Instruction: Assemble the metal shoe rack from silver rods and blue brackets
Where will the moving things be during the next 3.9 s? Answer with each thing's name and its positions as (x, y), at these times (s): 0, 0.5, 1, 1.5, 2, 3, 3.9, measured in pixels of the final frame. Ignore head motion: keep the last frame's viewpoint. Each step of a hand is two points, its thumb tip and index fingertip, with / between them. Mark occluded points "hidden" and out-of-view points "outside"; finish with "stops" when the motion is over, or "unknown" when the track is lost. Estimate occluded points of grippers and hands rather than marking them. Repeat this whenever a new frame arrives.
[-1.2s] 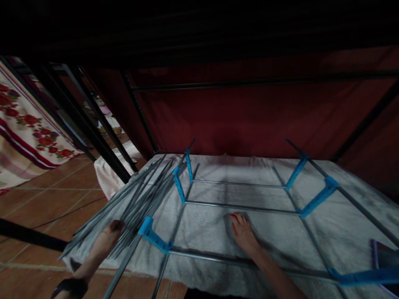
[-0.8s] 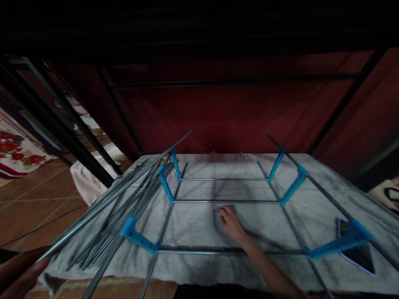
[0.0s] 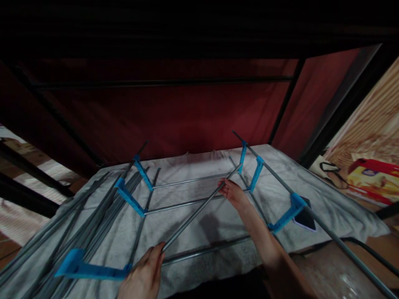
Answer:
silver metal rod: (184, 225) (188, 220) (194, 210) (172, 209) (163, 213) (138, 218) (176, 212)
left hand: (158, 255)/(166, 244) (187, 223)/(193, 214) (195, 211)/(199, 207) (174, 206)/(178, 204) (164, 207)/(167, 206) (139, 212)/(142, 209) (175, 214)/(174, 209)
right hand: (224, 181)/(222, 181) (225, 188)/(224, 188) (225, 192)/(224, 192) (223, 201)/(220, 196) (254, 200)/(259, 193) (252, 181)/(252, 183) unknown

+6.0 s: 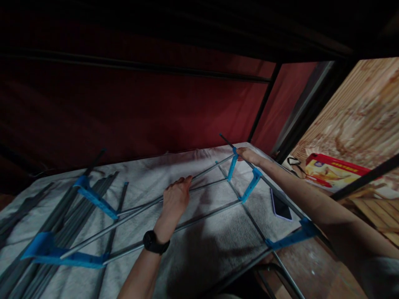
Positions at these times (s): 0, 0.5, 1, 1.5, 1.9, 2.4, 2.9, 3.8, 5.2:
shoe rack frame with blue brackets: (189, 222) (187, 222) (190, 220) (192, 220) (186, 224) (184, 228) (183, 231) hidden (174, 232)
silver metal rod: (171, 191) (162, 180) (168, 170) (166, 171) (168, 170) (172, 167) (184, 166) (190, 169) (192, 169)
left hand: (188, 184)/(191, 178) (192, 171)/(192, 170) (188, 167)/(191, 164) (188, 167)/(192, 164) (189, 168)/(193, 165) (185, 164)/(183, 151) (95, 167)/(95, 169) unknown

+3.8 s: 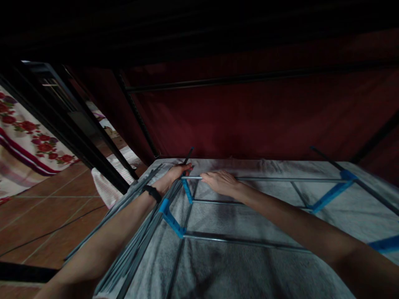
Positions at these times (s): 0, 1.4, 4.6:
shoe rack frame with blue brackets: hidden (245, 242) (254, 239)
silver metal rod: (259, 179) (261, 178) (250, 174)
right hand: (203, 183)/(204, 181) (205, 179)/(205, 179) (318, 214)/(313, 204)

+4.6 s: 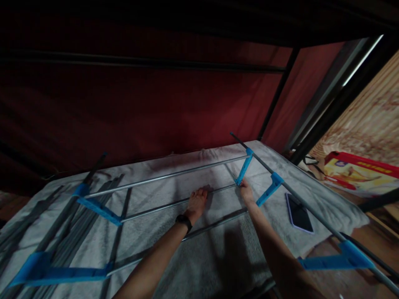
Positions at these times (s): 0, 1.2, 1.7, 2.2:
left hand: (205, 198)/(207, 194) (203, 195)/(206, 194) (205, 196)/(208, 194) (184, 206)/(184, 203)

